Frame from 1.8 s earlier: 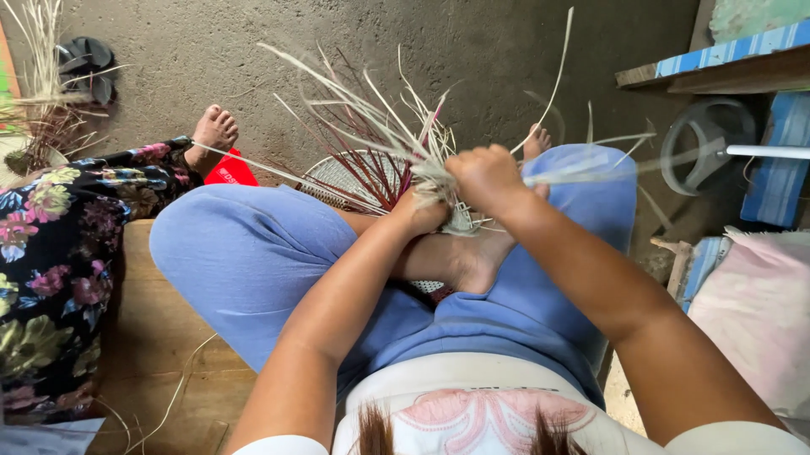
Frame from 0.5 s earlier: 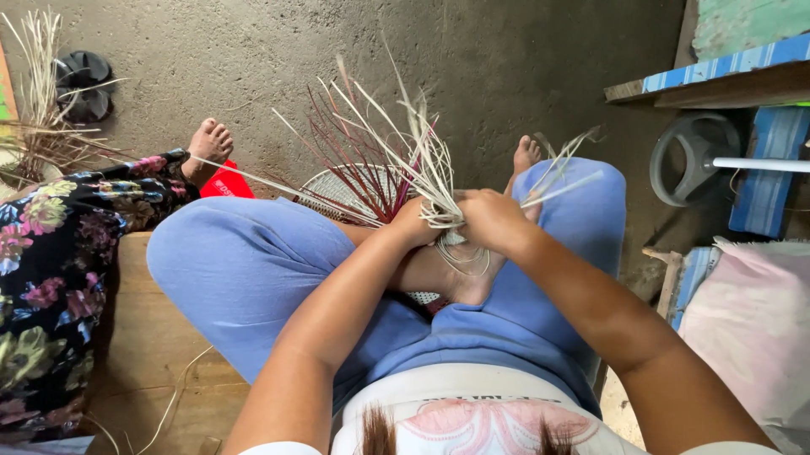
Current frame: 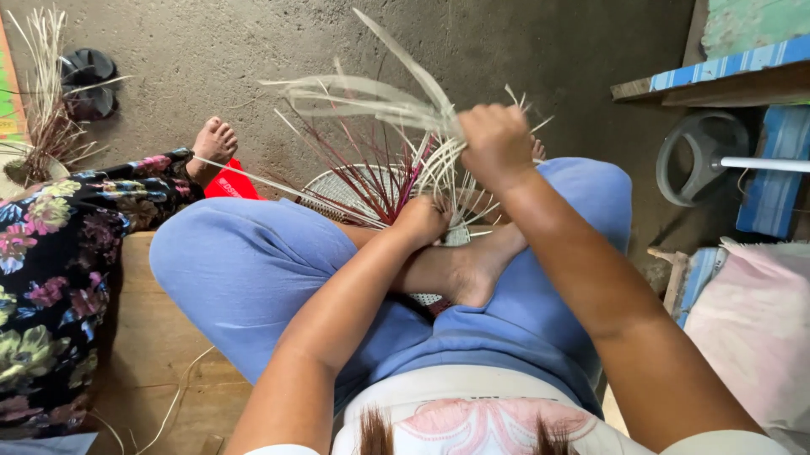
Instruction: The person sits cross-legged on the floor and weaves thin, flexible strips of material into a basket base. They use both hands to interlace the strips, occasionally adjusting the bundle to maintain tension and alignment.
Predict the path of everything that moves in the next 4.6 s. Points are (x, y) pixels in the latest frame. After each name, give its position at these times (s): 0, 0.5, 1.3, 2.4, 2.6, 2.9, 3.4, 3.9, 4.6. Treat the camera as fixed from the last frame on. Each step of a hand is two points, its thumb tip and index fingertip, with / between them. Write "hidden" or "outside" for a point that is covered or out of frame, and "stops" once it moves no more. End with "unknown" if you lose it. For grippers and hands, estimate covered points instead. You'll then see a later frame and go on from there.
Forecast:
partly woven basket piece with long loose strips: (443, 202) (445, 214) (450, 212) (440, 221) (439, 205) (440, 203) (445, 206) (435, 214) (440, 229)
left hand: (450, 209)/(448, 215) (450, 205)/(454, 212) (450, 214)/(449, 215) (453, 217)/(450, 216) (452, 206)/(445, 219) (449, 216)/(442, 226) (460, 203)/(452, 211) (460, 205)/(452, 206) (420, 95)/(422, 107)
right hand: (475, 136)/(468, 133) (448, 226)/(460, 215) (457, 203)/(469, 198) (460, 222)/(461, 215) (457, 166)/(458, 167) (446, 208)/(457, 201) (449, 212)/(456, 200) (453, 196)/(458, 196) (482, 244)/(476, 215)

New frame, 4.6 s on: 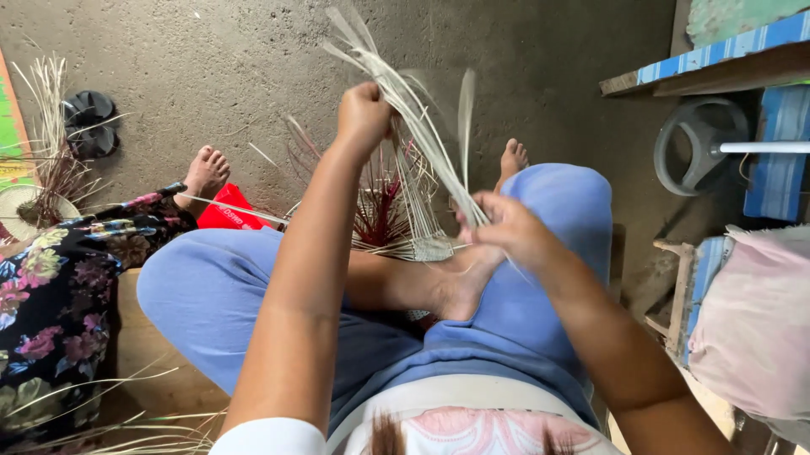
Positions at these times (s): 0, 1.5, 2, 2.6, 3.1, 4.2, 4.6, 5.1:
partly woven basket piece with long loose strips: (424, 227) (410, 200) (415, 200) (403, 205) (408, 208) (405, 201) (411, 209) (411, 234)
left hand: (396, 98)/(399, 109) (407, 208)/(394, 197) (414, 207)/(411, 209) (366, 207)/(371, 210) (382, 204)/(380, 207) (241, 256)/(242, 250) (226, 282)/(232, 276) (179, 322)/(190, 314)
right hand: (463, 239)/(456, 211) (432, 222)/(411, 193) (425, 222)/(411, 192) (424, 207)/(413, 194) (421, 204)/(412, 192) (420, 198)/(416, 190) (427, 212)/(421, 203) (432, 240)/(425, 229)

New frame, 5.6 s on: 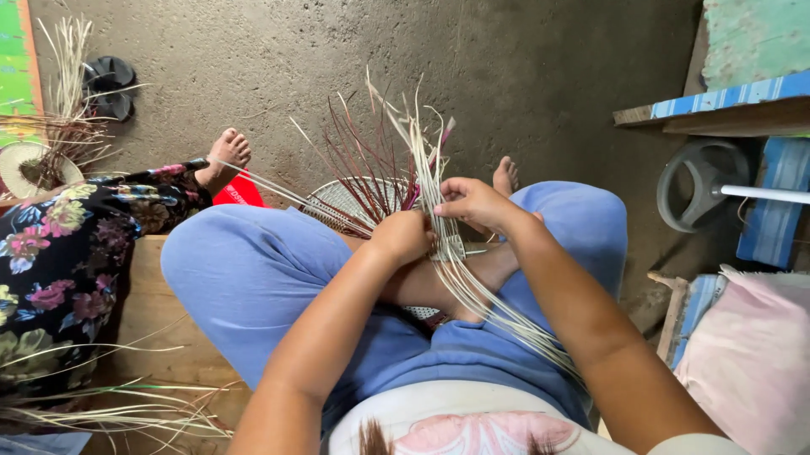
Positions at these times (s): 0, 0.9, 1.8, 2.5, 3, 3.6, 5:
left hand: (435, 236)/(429, 232) (441, 231)/(425, 209) (444, 223)/(440, 232) (450, 232)/(445, 237) (455, 235)/(452, 236) (458, 230)/(454, 238) (451, 237)/(448, 233)
right hand: (434, 211)/(435, 198) (419, 69)/(436, 25) (447, 189)/(447, 187) (444, 215)/(451, 217) (499, 164)/(511, 158) (469, 236)/(469, 231) (640, 140)/(580, 168)

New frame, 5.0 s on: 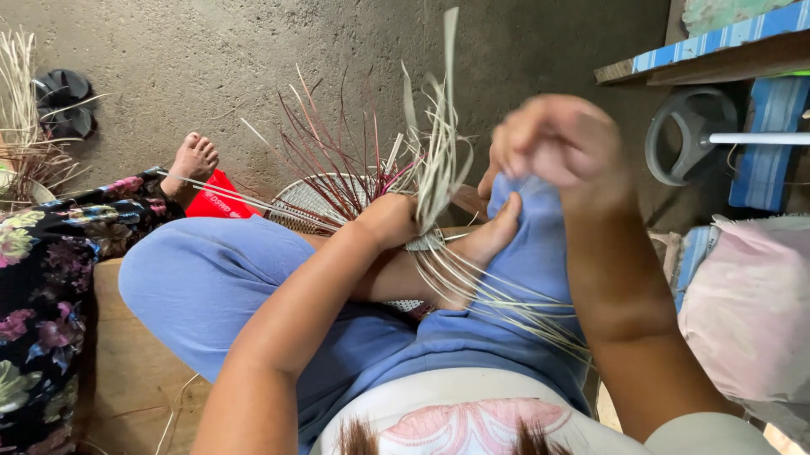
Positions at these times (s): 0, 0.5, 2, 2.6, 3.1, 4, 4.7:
partly woven basket piece with long loose strips: (425, 225) (423, 224) (416, 221) (439, 222) (426, 219) (416, 207) (422, 212)
left hand: (419, 225)/(417, 221) (414, 223)/(404, 225) (398, 207)/(404, 203) (423, 215)/(420, 214) (412, 224)/(413, 218) (439, 222)/(443, 215) (406, 222)/(401, 218)
right hand: (568, 111)/(513, 148) (427, 215)/(426, 212) (431, 207)/(437, 210) (505, 180)/(512, 186) (460, 196)/(457, 202) (471, 131)/(488, 137) (438, 201)/(434, 201)

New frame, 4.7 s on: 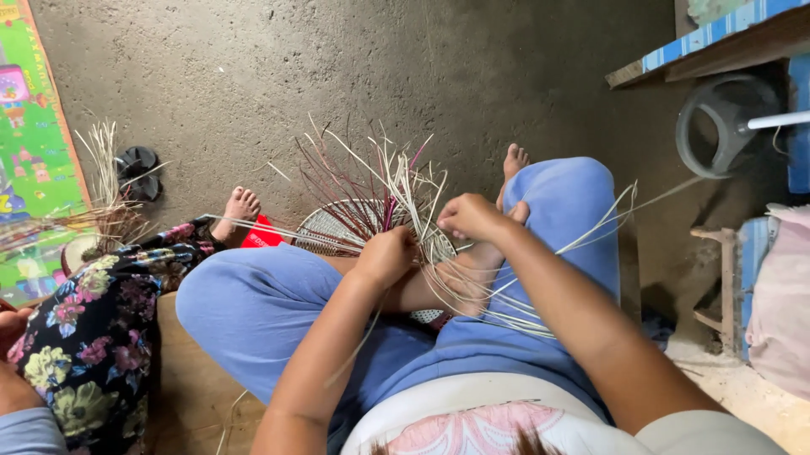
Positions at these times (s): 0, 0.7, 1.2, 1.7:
left hand: (415, 249)/(411, 245) (422, 243)/(418, 241) (424, 237)/(420, 237) (428, 220)/(414, 223)
right hand: (442, 226)/(439, 226) (448, 228)/(448, 225) (442, 216)/(440, 211) (437, 214)/(435, 211)

